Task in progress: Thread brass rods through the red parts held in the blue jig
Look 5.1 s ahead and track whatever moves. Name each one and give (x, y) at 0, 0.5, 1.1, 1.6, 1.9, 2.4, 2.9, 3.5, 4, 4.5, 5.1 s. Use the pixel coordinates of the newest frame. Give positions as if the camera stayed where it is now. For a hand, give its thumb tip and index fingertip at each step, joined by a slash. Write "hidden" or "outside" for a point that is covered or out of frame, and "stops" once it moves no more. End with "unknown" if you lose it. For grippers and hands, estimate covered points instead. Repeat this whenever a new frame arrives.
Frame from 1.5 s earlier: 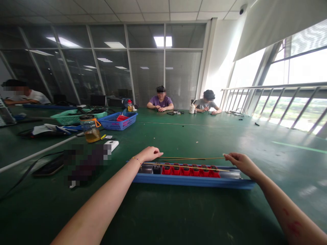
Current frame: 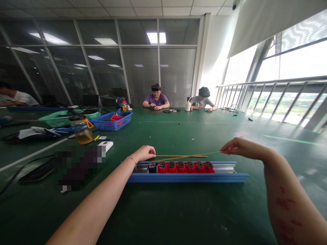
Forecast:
thin brass rod: (180, 157) (181, 157) (181, 157) (180, 157) (179, 157) (179, 157) (182, 150) (182, 151) (179, 158) (179, 161) (179, 161)
thin brass rod: (183, 157) (181, 156) (181, 157) (180, 157) (178, 157) (179, 157) (182, 152) (182, 151) (178, 160) (179, 162) (179, 162)
left hand: (157, 156)/(155, 156) (159, 159)/(155, 157) (158, 158)/(155, 157) (158, 158)/(156, 157) (158, 157)/(156, 157) (153, 157)/(156, 158) (158, 148)/(161, 149) (154, 153)/(154, 156) (153, 157)/(146, 163) (155, 161)/(146, 165) (155, 161)/(146, 165)
right hand: (227, 154)/(221, 154) (209, 156)/(205, 158) (211, 158)/(207, 160) (206, 159)/(201, 158) (203, 159)/(198, 155) (203, 158)/(197, 154) (201, 158)/(197, 151) (211, 154)/(210, 158) (208, 157)/(210, 160) (206, 162)/(209, 160) (205, 161)/(206, 162)

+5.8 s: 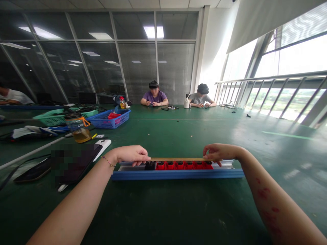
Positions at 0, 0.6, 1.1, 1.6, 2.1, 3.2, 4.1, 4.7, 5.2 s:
thin brass rod: (177, 159) (175, 159) (175, 158) (173, 149) (171, 142) (173, 154) stops
left hand: (152, 159)/(144, 164) (149, 160)/(144, 163) (148, 158)/(145, 160) (144, 140)/(146, 141) (143, 141)/(142, 142) (148, 155)/(148, 155) (152, 154)/(148, 155) (149, 155)/(148, 155) (148, 155)/(148, 155)
right hand: (205, 158)/(204, 159) (205, 159)/(204, 159) (204, 160)/(203, 157) (205, 160)/(200, 149) (210, 159)/(211, 157) (209, 144)/(209, 150) (202, 154)/(202, 153) (201, 151)/(199, 151) (205, 161)/(209, 161)

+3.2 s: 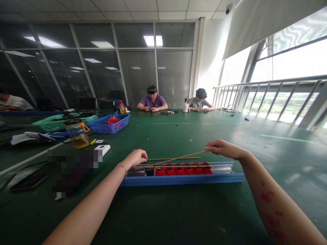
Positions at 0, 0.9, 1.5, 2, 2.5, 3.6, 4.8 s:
thin brass rod: (173, 159) (174, 160) (174, 159) (175, 160) (175, 159) (173, 160) (175, 148)
thin brass rod: (175, 159) (175, 158) (175, 159) (175, 160) (175, 159) (173, 160) (175, 148)
thin brass rod: (172, 167) (172, 167) (172, 167) (172, 167) (176, 145) (173, 159) (175, 148)
left hand: (147, 160)/(147, 161) (151, 159)/(147, 160) (148, 160)/(147, 161) (148, 160)/(147, 161) (147, 159)/(147, 160) (147, 160)/(149, 160) (149, 152)/(151, 157)
right hand: (207, 149)/(207, 155) (201, 159)/(201, 158) (200, 155)/(198, 156) (204, 166)/(207, 166) (209, 144)/(207, 149) (198, 158)/(193, 156) (203, 138)/(197, 141)

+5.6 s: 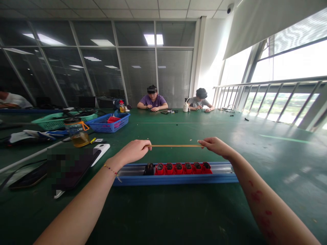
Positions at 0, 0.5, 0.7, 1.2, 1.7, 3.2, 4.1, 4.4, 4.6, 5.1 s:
thin brass rod: (176, 146) (176, 161) (176, 162) (175, 163) (174, 161) (174, 157) stops
thin brass rod: (176, 146) (176, 162) (176, 163) (175, 164) (171, 164) (178, 152) (174, 156) stops
thin brass rod: (176, 146) (176, 162) (176, 164) (175, 165) (171, 166) (171, 166) (171, 166) (171, 166) (171, 166) (174, 159)
left hand: (149, 148)/(150, 152) (149, 163)/(145, 164) (149, 165)/(145, 166) (148, 165)/(144, 167) (147, 161)/(144, 162) (148, 159)/(148, 159) stops
right hand: (199, 142)/(203, 150) (205, 161)/(209, 163) (206, 163)/(209, 164) (206, 166)/(207, 165) (205, 165)/(206, 164) (213, 139)/(210, 144) (201, 158)/(195, 156) (203, 153)/(200, 152) (205, 159)/(207, 161) (206, 150)/(205, 155)

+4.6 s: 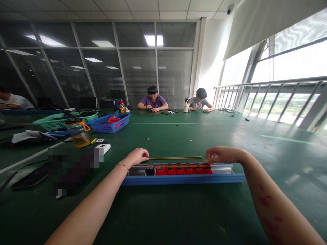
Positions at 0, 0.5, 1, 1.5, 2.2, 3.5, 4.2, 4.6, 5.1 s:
thin brass rod: (175, 159) (175, 158) (175, 158) (173, 158) (172, 153) (176, 164) (175, 163) (174, 161) (168, 144)
thin brass rod: (175, 157) (175, 157) (175, 158) (173, 158) (172, 153) (176, 164) (175, 165) stops
thin brass rod: (173, 166) (174, 159) (176, 157) (173, 158) (172, 153) (176, 165) (175, 166) stops
left hand: (149, 159)/(149, 159) (149, 159)/(149, 159) (152, 156)/(148, 159) (149, 159)/(149, 159) (145, 156)/(147, 157) (150, 166)/(147, 166) (146, 164)/(144, 166) (147, 160)/(145, 161) (139, 146)/(138, 146)
right hand: (206, 159)/(207, 161) (207, 150)/(206, 155) (201, 156)/(202, 158) (198, 158)/(194, 154) (198, 154)/(195, 155) (204, 164)/(205, 163) (207, 166)/(202, 163) (207, 166)/(202, 162) (212, 163)/(213, 163)

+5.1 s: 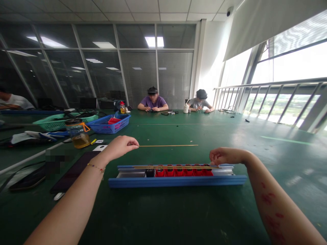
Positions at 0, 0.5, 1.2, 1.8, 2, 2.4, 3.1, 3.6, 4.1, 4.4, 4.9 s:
thin brass rod: (168, 146) (173, 158) (173, 158) stops
thin brass rod: (173, 165) (173, 165) (178, 158) (187, 153) (181, 156) (174, 158) stops
thin brass rod: (173, 168) (173, 168) (173, 168) (173, 168) (173, 168) (173, 168) (173, 168) (173, 168) (173, 160) (178, 154) (175, 158)
left hand: (139, 147)/(138, 148) (148, 159)/(148, 160) (147, 160)/(148, 160) (148, 159)/(149, 160) (151, 158)/(148, 161) (149, 161)/(148, 161) (148, 160)/(148, 161) (148, 160)/(148, 160) (148, 159)/(148, 160) (149, 158)/(148, 160) (150, 161)/(148, 161)
right hand: (213, 164)/(213, 164) (211, 167)/(213, 171) (212, 148)/(214, 154) (220, 138)/(220, 145) (211, 148)/(214, 152) (202, 159)/(200, 158) (201, 160)/(199, 158) (210, 165)/(212, 164) (207, 152)/(205, 155) (212, 150)/(209, 152) (200, 157)/(194, 156)

